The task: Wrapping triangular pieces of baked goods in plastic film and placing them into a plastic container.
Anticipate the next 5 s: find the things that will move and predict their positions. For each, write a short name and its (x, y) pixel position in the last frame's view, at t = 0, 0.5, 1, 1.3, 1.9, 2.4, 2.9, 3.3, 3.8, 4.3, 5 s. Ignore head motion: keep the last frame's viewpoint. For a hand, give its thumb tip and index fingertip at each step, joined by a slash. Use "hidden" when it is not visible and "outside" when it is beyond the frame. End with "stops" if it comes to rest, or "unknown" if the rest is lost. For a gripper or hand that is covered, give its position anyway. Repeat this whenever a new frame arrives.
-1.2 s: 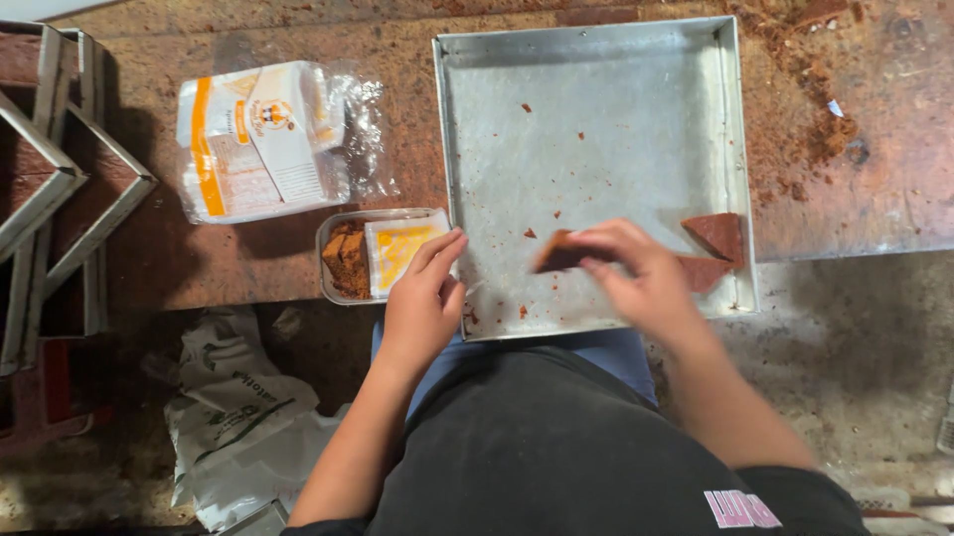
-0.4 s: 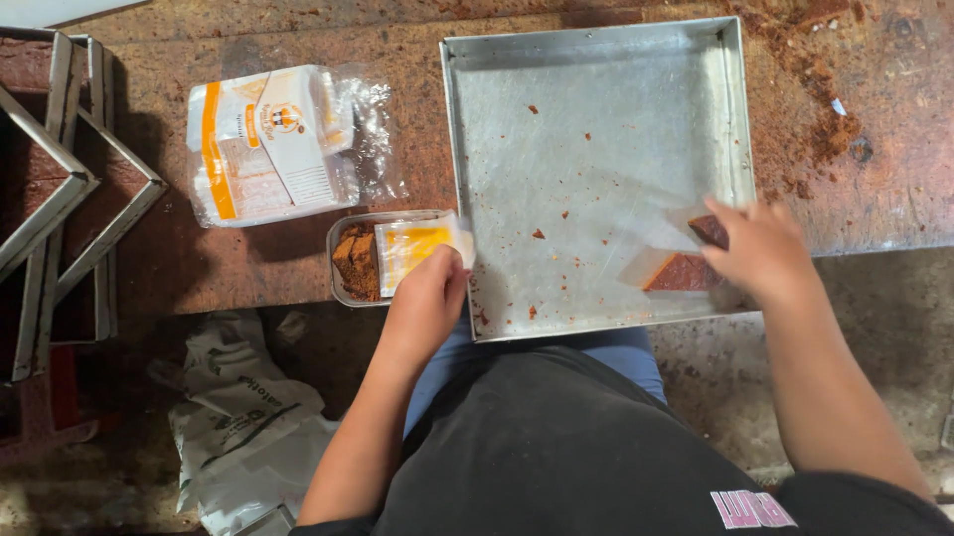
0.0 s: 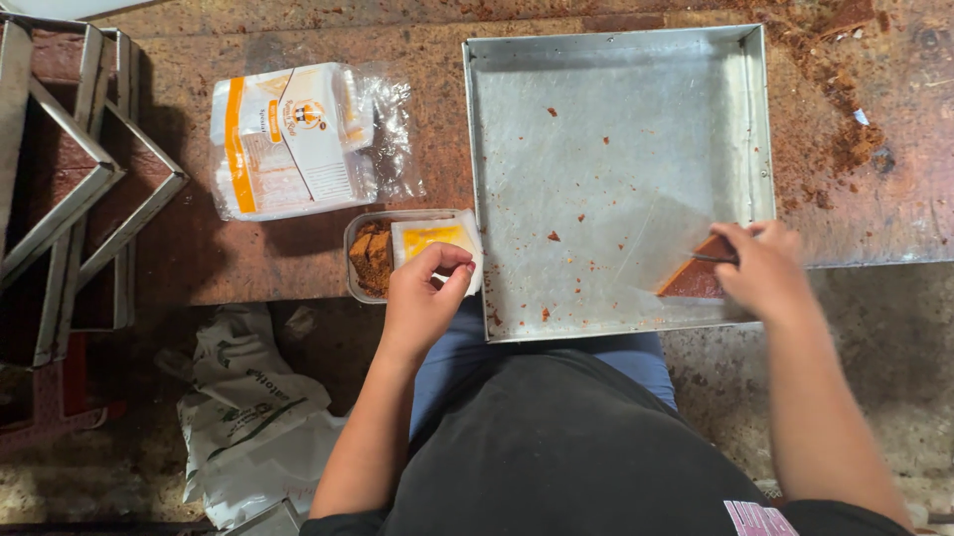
triangular brown cake piece: (718, 247) (705, 259) (643, 212) (649, 204) (529, 249) hidden hidden hidden hidden hidden hidden
triangular brown cake piece: (692, 278) (677, 272) (588, 243) (568, 214) (568, 214) (568, 214) (554, 235) (580, 250) (561, 265) hidden hidden
triangular brown cake piece: hidden hidden (601, 215) (585, 184) (585, 184) (585, 184) (585, 184) (585, 184) (585, 184) (575, 184) (527, 246)
clear plastic film wrapper: hidden hidden hidden hidden hidden hidden hidden (506, 272) (537, 265) hidden hidden
clear plastic film wrapper: hidden hidden hidden hidden hidden hidden hidden hidden hidden (455, 247) (523, 256)
left hand: (461, 270)/(470, 265) (450, 270)/(454, 270) (444, 278)/(439, 273) (446, 284)/(452, 274) (556, 336)/(592, 301) (486, 277)/(477, 269) (479, 278)/(465, 273) (510, 282)/(511, 277) (543, 317)/(576, 284) (485, 273)/(475, 268) (540, 322)/(565, 280)
right hand: (726, 269)/(713, 232) (687, 300)/(694, 242) (640, 224)/(615, 189) (633, 213)/(646, 178) (555, 263)/(563, 233) (579, 197)/(594, 171) (556, 250)/(564, 227) (589, 257)/(585, 245) (562, 287)/(564, 254) (555, 188)/(602, 141) (558, 286)/(553, 235)

